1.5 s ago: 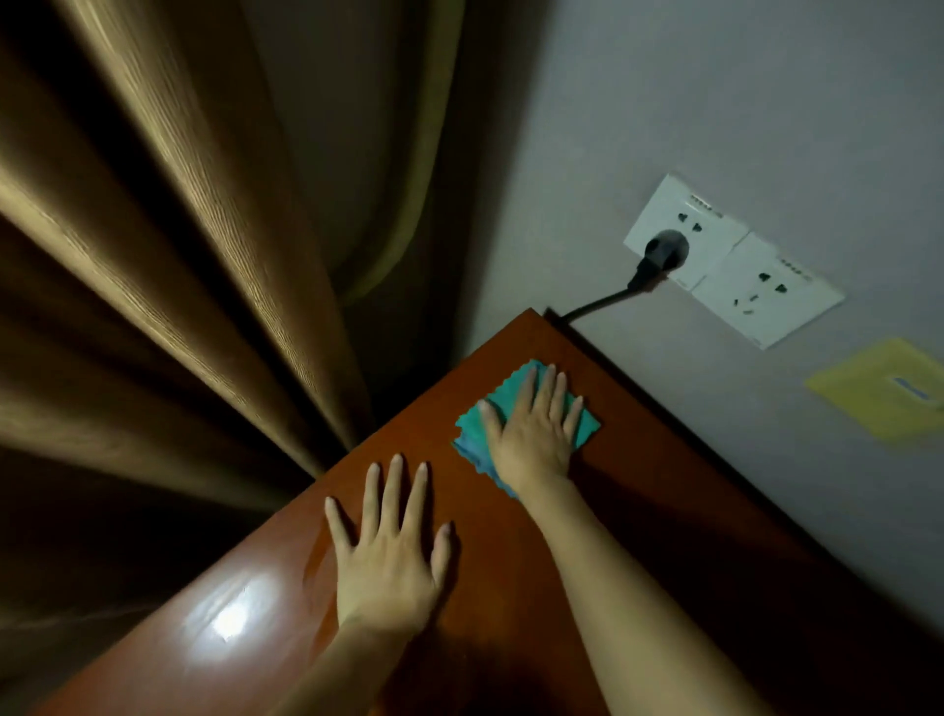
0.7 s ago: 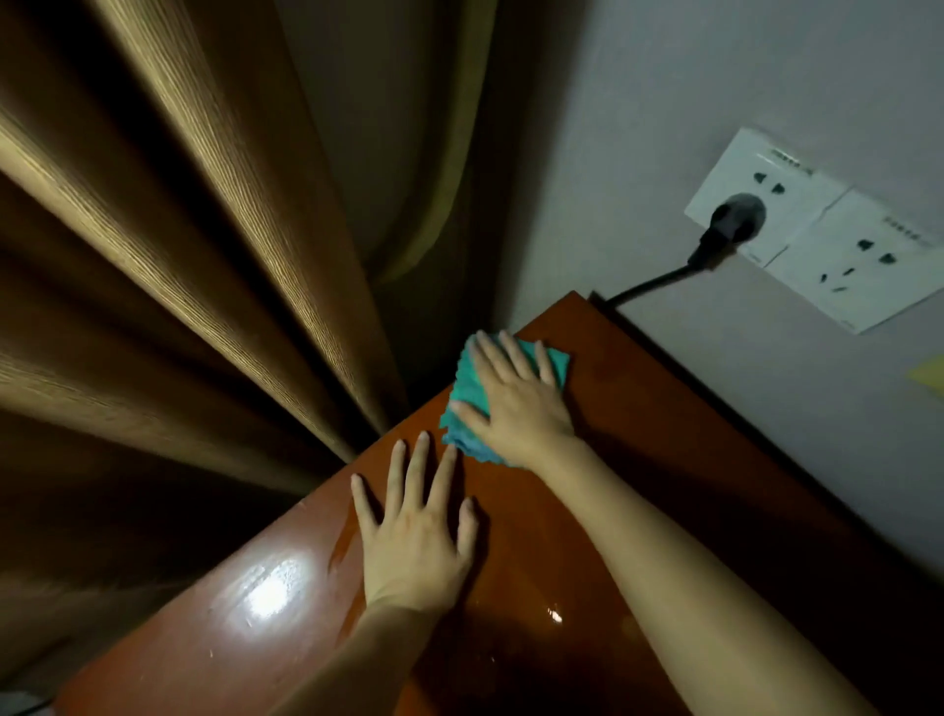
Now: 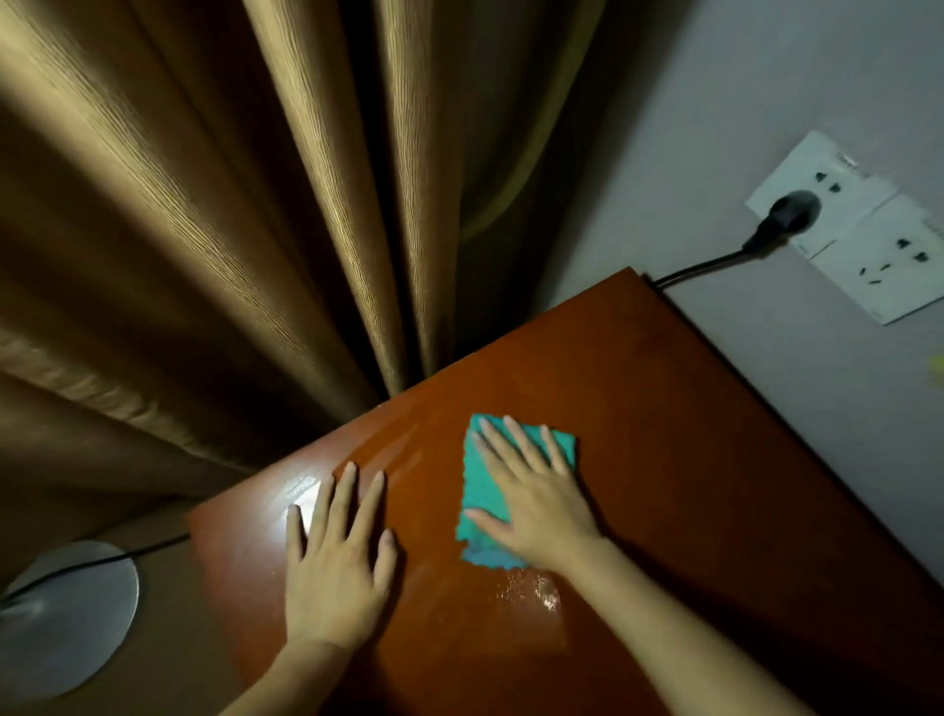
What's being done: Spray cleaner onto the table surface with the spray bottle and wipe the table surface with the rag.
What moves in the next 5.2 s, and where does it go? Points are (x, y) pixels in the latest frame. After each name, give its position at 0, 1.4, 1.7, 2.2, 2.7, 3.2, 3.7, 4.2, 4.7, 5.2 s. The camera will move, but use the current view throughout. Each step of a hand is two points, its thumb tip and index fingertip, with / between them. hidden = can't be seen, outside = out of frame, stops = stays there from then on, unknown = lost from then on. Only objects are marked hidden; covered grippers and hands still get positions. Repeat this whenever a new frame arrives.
teal cleaning rag: (515, 486) (455, 547) (375, 468) (399, 588) outside (429, 655) (646, 511) (691, 538) (646, 472) (688, 398)
left hand: (388, 522)/(370, 474) (345, 569)/(326, 500) (238, 654)/(215, 586) outside/(109, 655) outside/(229, 657) outside/(327, 658) (485, 654)/(435, 570) (530, 530)/(480, 471) (556, 464)/(511, 410) (645, 438)/(611, 383)
right hand: (468, 493)/(485, 435) (398, 559)/(427, 490) (319, 463)/(366, 407) (336, 600)/(366, 511) outside/(360, 681) (365, 675)/(397, 581) (609, 477)/(657, 446) (646, 527)/(660, 459) (601, 469)/(607, 406) (651, 376)/(681, 338)

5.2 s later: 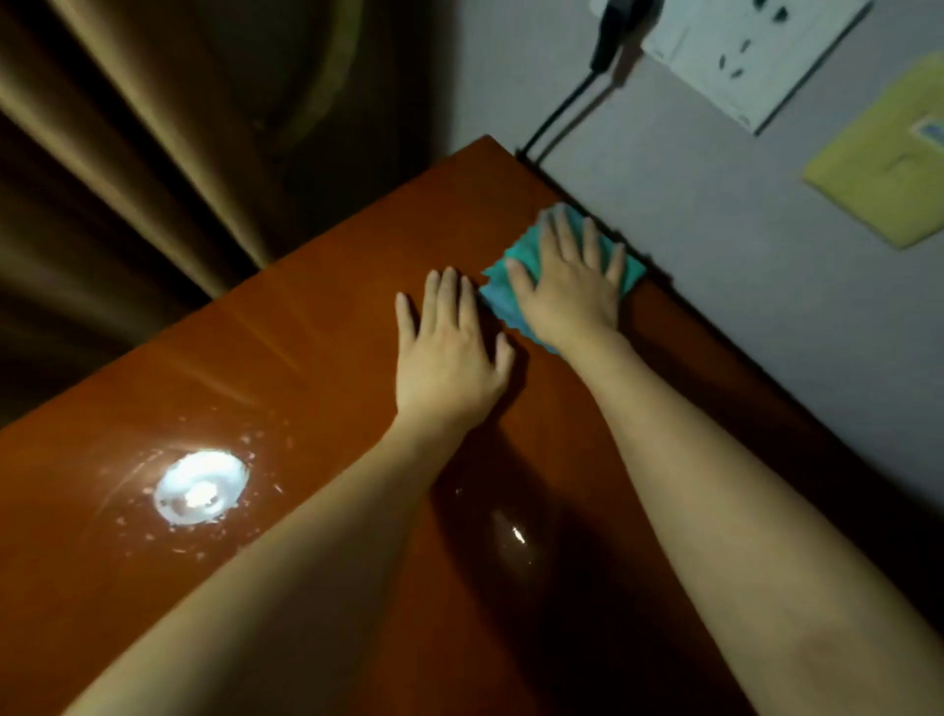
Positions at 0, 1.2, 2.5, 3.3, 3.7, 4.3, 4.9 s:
teal cleaning rag: (562, 278) (674, 409) (665, 656) outside outside outside outside
left hand: (503, 325)/(459, 266) (510, 498)/(481, 417) outside/(368, 660) outside outside outside outside
right hand: (513, 255)/(547, 207) (628, 373)/(684, 337) (604, 606)/(675, 557) outside/(498, 675) outside outside outside

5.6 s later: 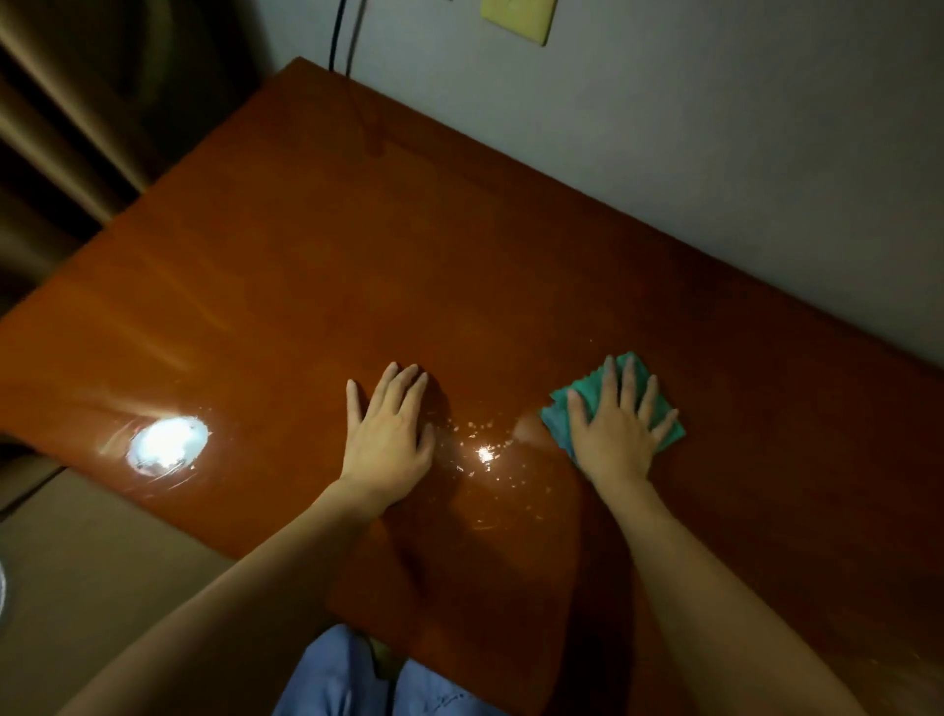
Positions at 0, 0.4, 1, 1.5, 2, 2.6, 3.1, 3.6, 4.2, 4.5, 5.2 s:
teal cleaning rag: (614, 415) (566, 461) (544, 350) (607, 258) (630, 270) (642, 286) (653, 296) (694, 292) (735, 408) (654, 371) (658, 457)
left hand: (433, 411)/(422, 359) (446, 379)/(441, 330) (484, 330)/(473, 291) (493, 302)/(485, 267) (500, 279)/(493, 249) (502, 258)/(493, 224) (589, 306)/(578, 273) (589, 329)/(584, 294) (570, 375)/(569, 338) (558, 413)/(562, 371) (510, 511)/(524, 462)
right hand: (573, 388)/(610, 355) (524, 474)/(523, 420) (501, 355)/(507, 305) (572, 238)/(602, 210) (591, 267)/(605, 232) (605, 286)/(610, 256) (617, 289)/(625, 253) (663, 266)/(695, 246) (693, 393)/(707, 360) (614, 351)/(649, 317) (625, 422)/(672, 403)

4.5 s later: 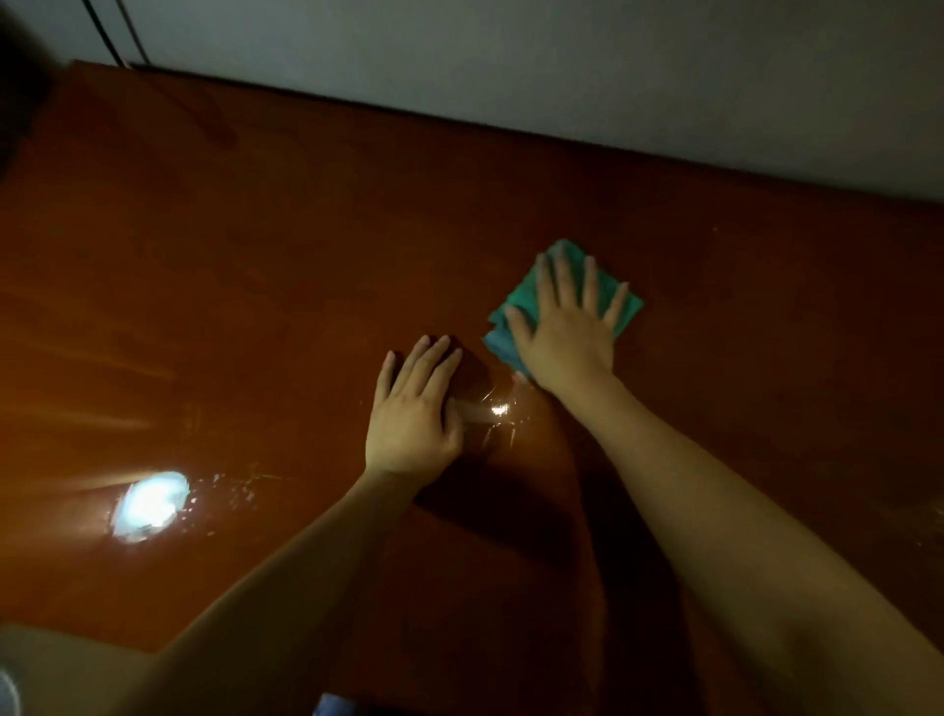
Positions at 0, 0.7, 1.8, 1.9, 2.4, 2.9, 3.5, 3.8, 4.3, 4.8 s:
teal cleaning rag: (563, 312) (586, 409) (555, 666) (637, 673) (657, 505) (786, 516) (737, 501) (792, 362) (796, 396) (734, 276)
left hand: (455, 395)/(456, 343) (421, 521)/(432, 460) (421, 557)/(425, 491) (468, 592)/(471, 522) (536, 575)/(538, 510) (583, 515)/(572, 450) (615, 430)/(599, 374) (620, 391)/(603, 338) (614, 340)/(607, 292) (623, 292)/(612, 247)
right hand: (511, 303)/(544, 249) (536, 382)/(589, 343) (499, 686)/(517, 601) (575, 668)/(596, 591) (599, 491)/(635, 430) (729, 497)/(761, 439) (682, 509)/(682, 443) (749, 335)/(792, 299) (743, 404)/(732, 349) (684, 279)/(695, 226)

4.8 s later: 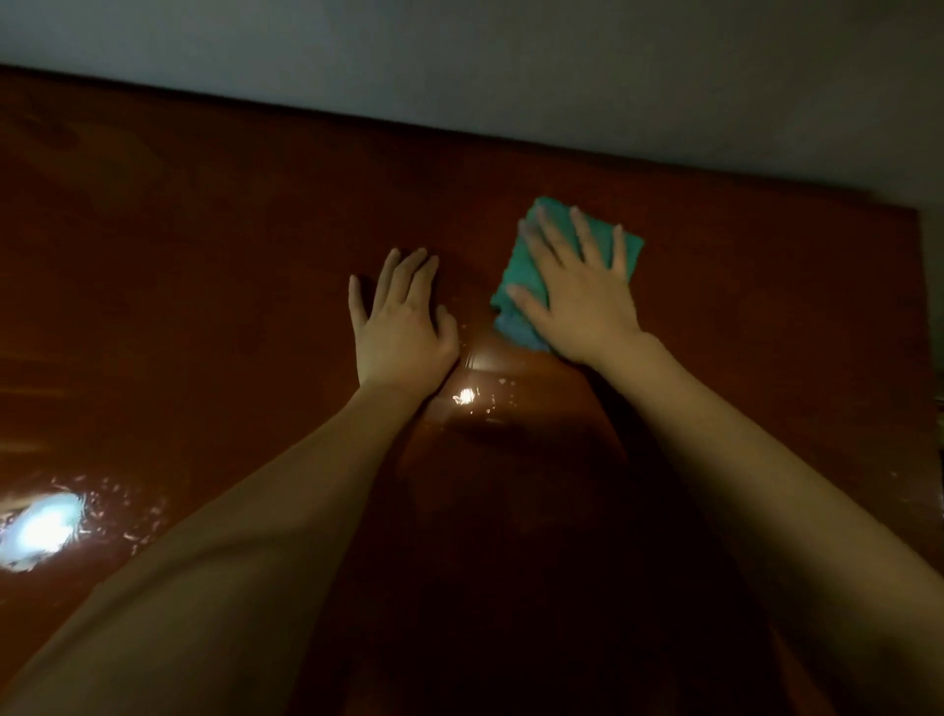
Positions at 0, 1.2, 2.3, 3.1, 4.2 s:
teal cleaning rag: (566, 275) (682, 277) (616, 205) (654, 249) (706, 539)
left hand: (438, 298)/(427, 247) (446, 290)/(426, 240) (532, 292)/(516, 235) (526, 282)/(519, 232) (485, 507)/(498, 437)
right hand: (507, 281)/(526, 218) (624, 277)/(652, 219) (562, 189)/(602, 139) (599, 240)/(642, 190) (640, 536)/(660, 464)

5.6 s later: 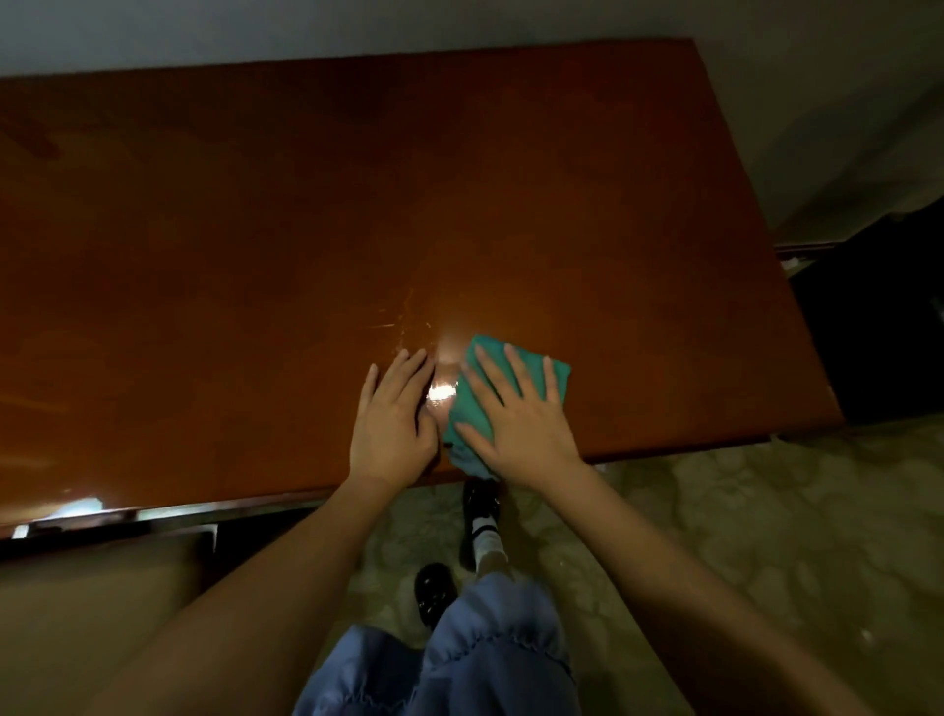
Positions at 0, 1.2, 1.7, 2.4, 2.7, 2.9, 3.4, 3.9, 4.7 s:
teal cleaning rag: (507, 404) (665, 310) (670, 378) (648, 285) (696, 189) (636, 155) (663, 156) (586, 95) (573, 70)
left hand: (425, 400)/(427, 351) (545, 341)/(523, 302) (555, 312)/(537, 276) (552, 218)/(541, 183) (558, 198)/(543, 171) (553, 194)/(540, 164) (551, 167)/(537, 148) (542, 130)/(529, 103) (542, 116)/(530, 89)
right hand: (459, 420)/(469, 363) (612, 299)/(654, 256) (624, 389)/(621, 341) (621, 308)/(604, 266) (651, 189)/(666, 152) (592, 152)/(614, 113) (622, 162)/(623, 128) (544, 101)/(551, 61) (534, 74)/(533, 34)

